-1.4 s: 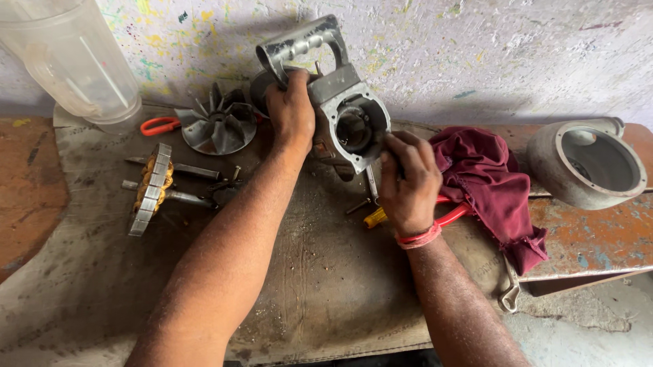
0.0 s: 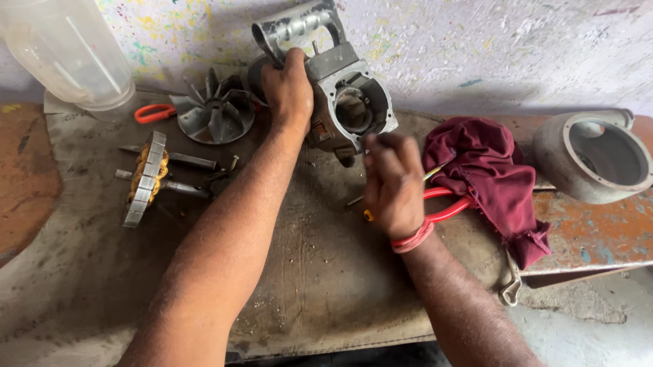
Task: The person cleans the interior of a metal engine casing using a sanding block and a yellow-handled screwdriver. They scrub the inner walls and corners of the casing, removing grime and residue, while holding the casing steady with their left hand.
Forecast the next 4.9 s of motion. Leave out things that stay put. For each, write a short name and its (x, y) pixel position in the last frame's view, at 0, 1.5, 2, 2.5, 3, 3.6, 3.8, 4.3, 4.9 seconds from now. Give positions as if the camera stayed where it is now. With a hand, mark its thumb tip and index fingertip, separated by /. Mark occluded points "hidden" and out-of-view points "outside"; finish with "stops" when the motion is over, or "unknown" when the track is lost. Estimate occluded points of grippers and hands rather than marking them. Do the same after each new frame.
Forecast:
grey metal engine casing with handle: (333, 88) (336, 111) (332, 105) (339, 104) (343, 110) (350, 102) (348, 102) (345, 96) (339, 94)
brown sandpaper strip: (371, 146) (401, 143) (391, 137) (395, 132) (398, 125) (399, 128) (398, 133) (388, 125) (381, 109)
left hand: (298, 50)/(290, 61) (310, 72)/(302, 64) (301, 69)/(287, 63) (302, 53)/(275, 33) (380, 120)/(365, 73) (385, 105)/(364, 69) (385, 104)/(364, 67) (379, 99)/(362, 68) (370, 87)/(355, 62)
right hand: (381, 153)/(377, 133) (416, 130)/(413, 129) (394, 142)/(397, 122) (388, 139)/(400, 121) (392, 133)/(405, 113) (399, 130)/(406, 118) (396, 134)/(405, 124) (389, 131)/(396, 119) (387, 111)/(391, 94)

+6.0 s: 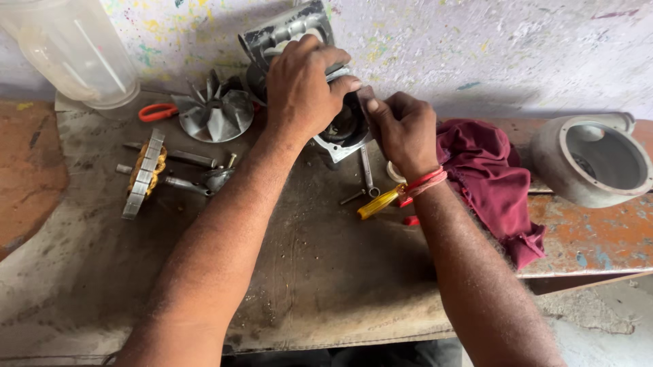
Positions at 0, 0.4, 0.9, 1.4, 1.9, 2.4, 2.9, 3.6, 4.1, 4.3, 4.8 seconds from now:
brown sandpaper strip: (367, 102) (362, 121) (370, 108) (364, 111) (365, 114) (410, 114) (387, 138) (372, 99) (365, 97) (383, 130) (380, 120)
left hand: (359, 80)/(343, 57) (356, 80)/(343, 58) (357, 81)/(343, 58) (356, 82)/(344, 59) (354, 81)/(345, 60) (358, 90)/(350, 64) stops
right hand: (371, 101)/(379, 115) (366, 121)/(372, 113) (366, 118)/(374, 107) (365, 123)/(372, 106) (362, 124)/(374, 119) (410, 114)/(416, 105) (368, 133)/(382, 133) (366, 96)/(379, 103) (365, 93)/(377, 102) (370, 118)/(380, 124) (375, 113)/(386, 124)

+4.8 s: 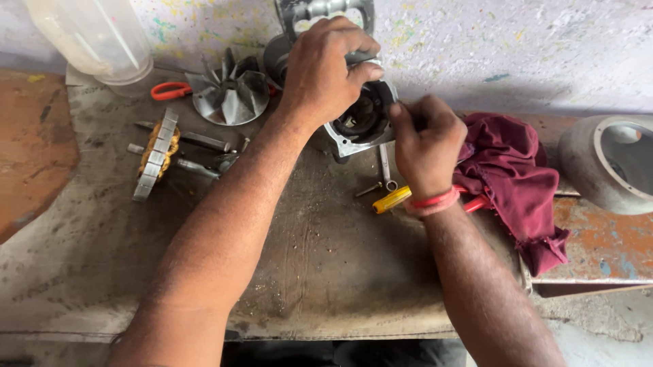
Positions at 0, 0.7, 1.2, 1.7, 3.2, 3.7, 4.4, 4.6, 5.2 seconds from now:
brown sandpaper strip: (402, 114) (403, 96) (406, 107) (403, 125) (401, 120) (397, 107) (397, 126) (401, 112) (400, 111)
right hand: (396, 106)/(407, 118) (395, 89)/(406, 100) (397, 98)/(408, 113) (395, 112)/(408, 124) (395, 110)/(405, 120) (390, 98)/(402, 109) (389, 118)/(401, 129) (393, 105)/(405, 116) (388, 103)/(402, 118)

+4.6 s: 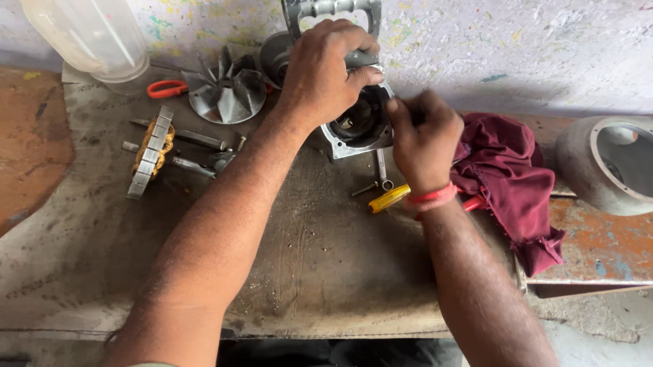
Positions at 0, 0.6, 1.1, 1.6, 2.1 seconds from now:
brown sandpaper strip: (402, 110) (401, 109) (397, 122) (400, 139) (402, 140)
right hand: (394, 103)/(406, 115) (389, 101)/(403, 116) (388, 111)/(402, 128) (388, 123)/(405, 138) (391, 127)/(403, 139)

